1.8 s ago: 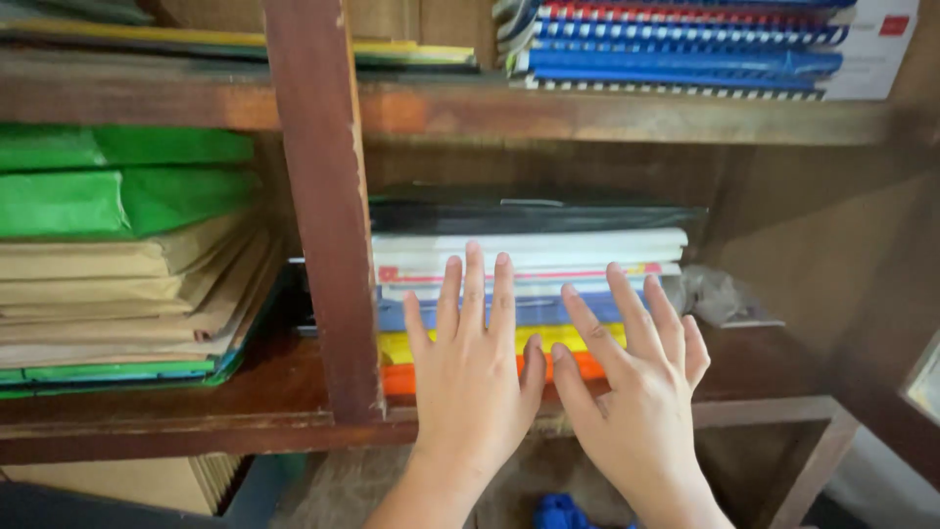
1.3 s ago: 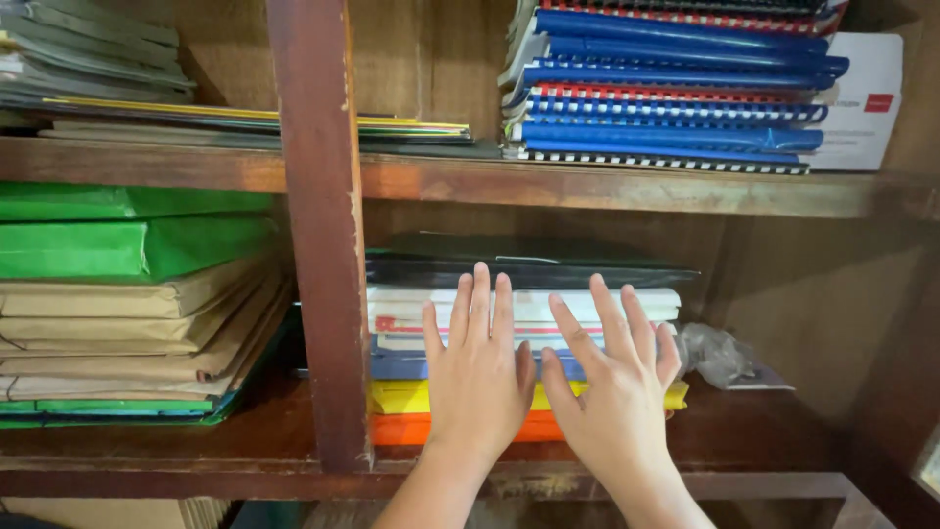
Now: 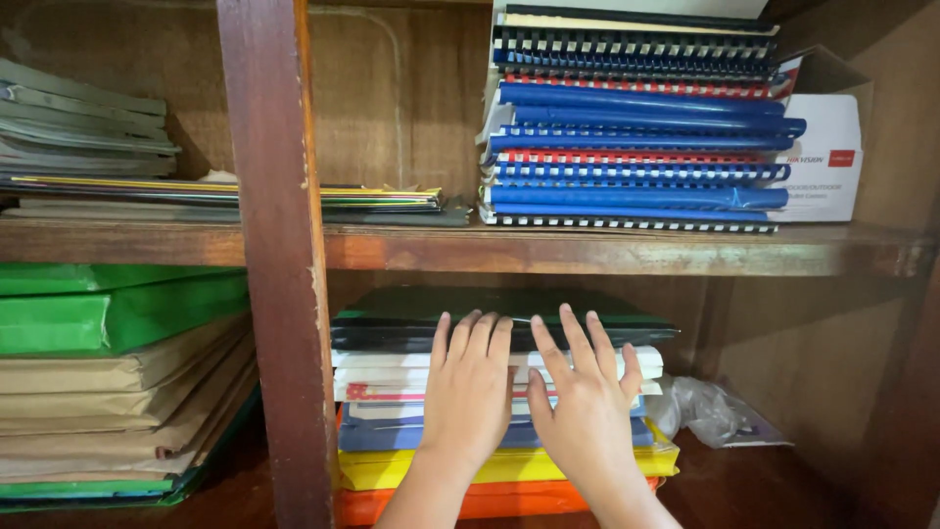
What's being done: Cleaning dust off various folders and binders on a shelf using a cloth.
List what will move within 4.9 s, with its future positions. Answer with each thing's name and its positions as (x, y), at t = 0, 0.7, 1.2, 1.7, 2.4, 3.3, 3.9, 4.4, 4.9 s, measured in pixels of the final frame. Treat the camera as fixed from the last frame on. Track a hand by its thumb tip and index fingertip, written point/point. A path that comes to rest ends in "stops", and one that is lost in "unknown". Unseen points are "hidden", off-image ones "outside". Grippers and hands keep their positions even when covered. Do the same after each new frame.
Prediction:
green folder with black spine: (502, 313) (501, 307) (506, 311) (514, 326) (533, 338) (522, 343) (522, 341) (522, 338) (532, 335)
white booklet with yellow decorations: (507, 359) (507, 359) (507, 359) (507, 359) (542, 401) (527, 415) (523, 426) (521, 419) (529, 395)
left hand: (504, 371)/(506, 320) (525, 366)/(514, 332) (536, 378)/(526, 332) (529, 357)/(527, 325) (530, 410)/(544, 362) (547, 433)/(549, 422) (548, 434)/(540, 433) (545, 435)/(505, 433) (545, 415)/(497, 391)
right hand: (534, 381)/(536, 324) (550, 376)/(541, 330) (563, 383)/(552, 330) (569, 398)/(570, 318) (622, 401)/(597, 363) (585, 441)/(584, 365) (603, 446)/(599, 378) (596, 428)/(593, 376) (597, 426)/(592, 356)

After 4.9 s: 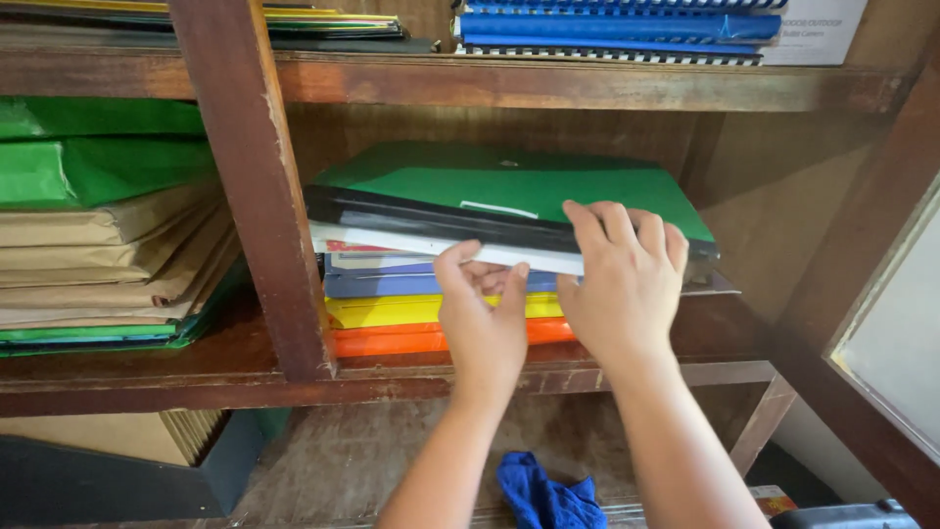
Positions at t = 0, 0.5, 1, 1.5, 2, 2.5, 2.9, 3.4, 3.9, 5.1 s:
green folder with black spine: (511, 191) (504, 227) (495, 265) (496, 263) (501, 283) (502, 302) (503, 335) (480, 397) (476, 481) outside
white booklet with yellow decorations: (507, 254) (476, 319) (423, 355) (435, 368) (423, 357) (411, 341) (384, 336) (344, 390) (330, 483) outside
left hand: (521, 269)/(476, 248) (508, 279)/(446, 297) (485, 343)/(442, 345) (483, 347)/(438, 346) (489, 346)/(437, 343) (480, 352)/(452, 284) (501, 356)/(468, 303) (462, 416)/(443, 355) (447, 495)/(425, 447) outside/(358, 509)
right hand: (571, 279)/(570, 212) (558, 339)/(547, 295) (527, 415)/(528, 338) (498, 372)/(522, 290) (521, 328)/(559, 220) (548, 329)/(568, 223) (535, 360)/(565, 268) (509, 430)/(552, 345) (504, 518)/(551, 433) outside/(454, 517)

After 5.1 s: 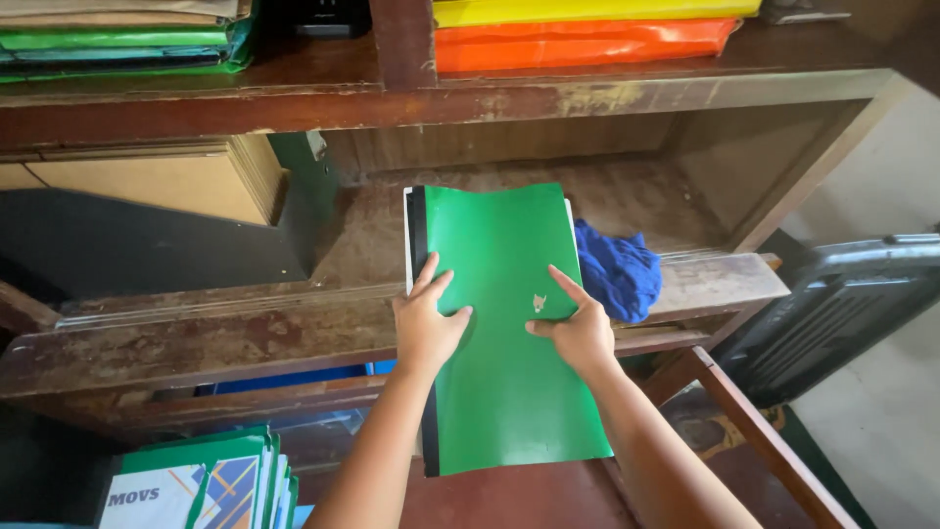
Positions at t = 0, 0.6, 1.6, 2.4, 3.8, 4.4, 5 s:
green folder with black spine: (502, 316) (514, 266) (526, 261) (526, 261) (526, 261) (519, 260) (509, 266)
white booklet with yellow decorations: (410, 279) (429, 237) (503, 279) stops
blue cloth: (617, 273) (617, 273) (617, 273) (617, 273) (533, 234) (533, 249) (542, 234)
left hand: (469, 311)/(452, 273) (477, 257)/(463, 225) (596, 275)/(586, 230) (608, 268)/(600, 224) (505, 308)/(493, 290) (488, 287)/(469, 252) (530, 298)/(508, 264)
right hand: (524, 332)/(550, 271) (531, 265)/(550, 223) (614, 286)/(599, 236) (614, 274)/(604, 226) (522, 309)/(504, 266) (523, 298)/(564, 244) (551, 283)/(545, 226)

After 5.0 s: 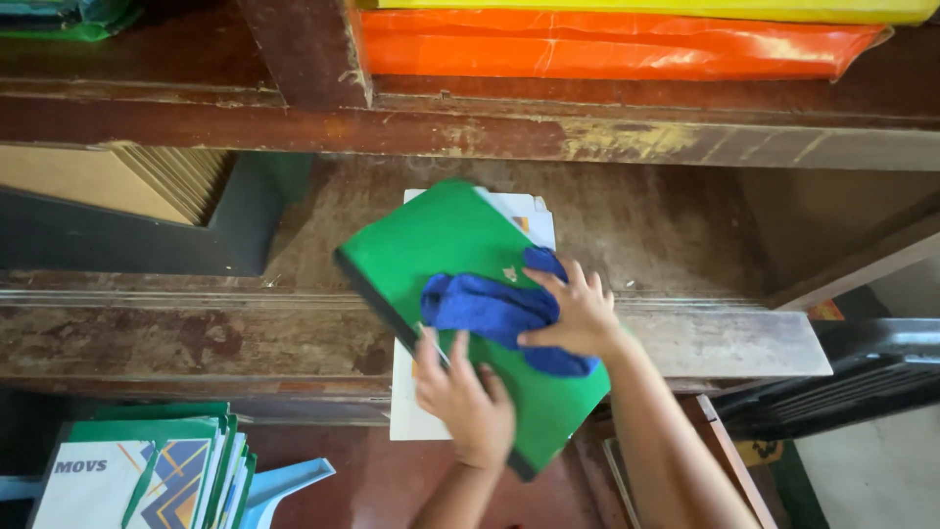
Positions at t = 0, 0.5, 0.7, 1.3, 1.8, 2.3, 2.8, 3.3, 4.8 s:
blue cloth: (507, 312) (496, 336) (500, 346) (529, 326) (445, 311) (562, 288) (550, 310) (477, 277) (367, 303)
left hand: (489, 374)/(464, 332) (435, 317)/(427, 297) (435, 287)/(396, 251) (419, 319)/(349, 298) (419, 339)/(397, 298) (413, 337)/(400, 289) (412, 339)/(399, 290) (412, 336)/(409, 284) (306, 278)/(299, 283)
right hand: (523, 346)/(528, 270) (492, 369)/(511, 302) (490, 383)/(531, 311) (538, 357)/(553, 286) (453, 376)/(410, 327) (522, 317)/(535, 279) (541, 337)/(529, 318) (470, 316)/(439, 279) (363, 360)/(342, 339)

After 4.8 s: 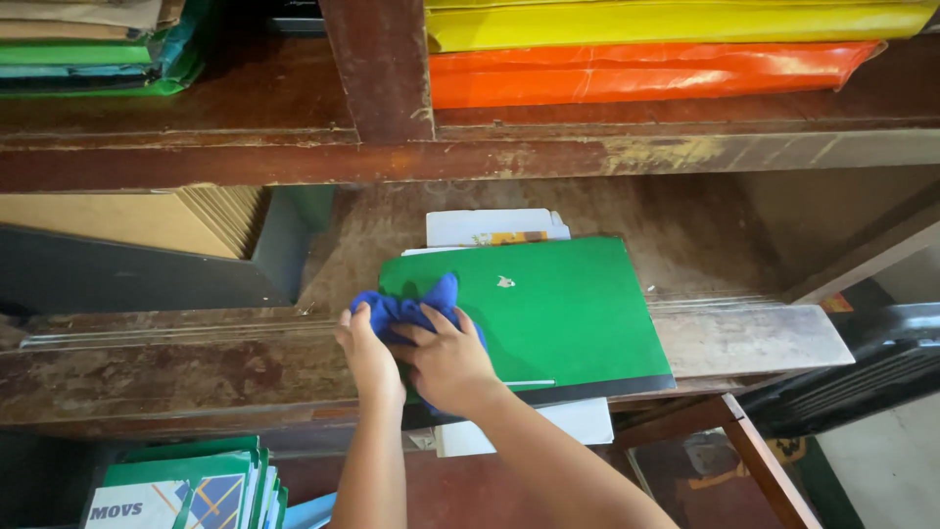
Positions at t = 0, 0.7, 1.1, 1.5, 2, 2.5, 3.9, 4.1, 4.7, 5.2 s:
blue cloth: (416, 319) (563, 326) (485, 343) (612, 299) (570, 269) (477, 302) (600, 321) (526, 329) (507, 325) (532, 315)
left hand: (364, 297)/(349, 302) (463, 316)/(450, 309) (441, 305)/(437, 314) (453, 318)/(449, 311) (446, 322)/(442, 312) (445, 330)/(440, 313) (478, 366)/(481, 337) (470, 376)/(481, 344) (475, 378)/(462, 334) (495, 432)/(478, 336)
right hand: (416, 374)/(394, 354) (547, 371)/(537, 352) (461, 396)/(448, 371) (584, 323)/(579, 298) (563, 290)/(559, 277) (468, 348)/(447, 316) (568, 347)/(588, 290) (509, 374)/(520, 312) (483, 371)/(478, 320) (508, 350)/(505, 303)

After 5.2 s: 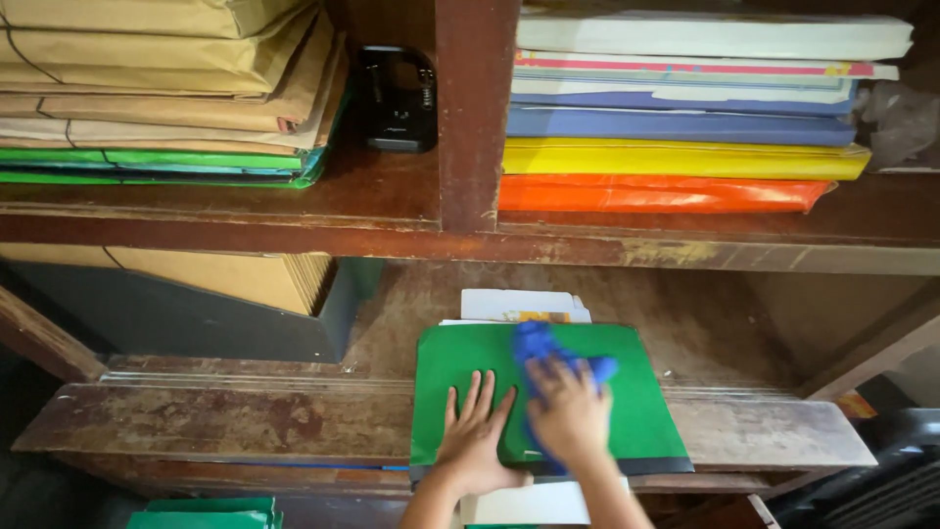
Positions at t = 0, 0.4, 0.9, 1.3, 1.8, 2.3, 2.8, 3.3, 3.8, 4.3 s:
green folder with black spine: (543, 397) (543, 397) (543, 397) (543, 397) (543, 397) (543, 397) (543, 397) (546, 386) (553, 361) (605, 398)
blue cloth: (558, 370) (641, 399) (623, 379) (553, 383) (548, 387) (555, 386) (574, 411) (586, 407) (610, 389) (693, 402)
left hand: (524, 481)/(509, 389) (523, 494)/(511, 386) (521, 492)/(511, 389) (519, 487)/(511, 387) (518, 486)/(506, 387) (522, 487)/(513, 386) (531, 485)/(522, 393) (532, 459)/(523, 421) (532, 403)/(504, 373) (559, 366)/(551, 360)
right hand: (536, 402)/(533, 359) (617, 409)/(627, 376) (597, 389)/(609, 357) (534, 421)/(534, 384) (530, 428)/(514, 390) (515, 419)/(524, 388) (546, 501)/(545, 417) (586, 448)/(581, 415) (582, 392)/(599, 375) (665, 369)/(644, 365)

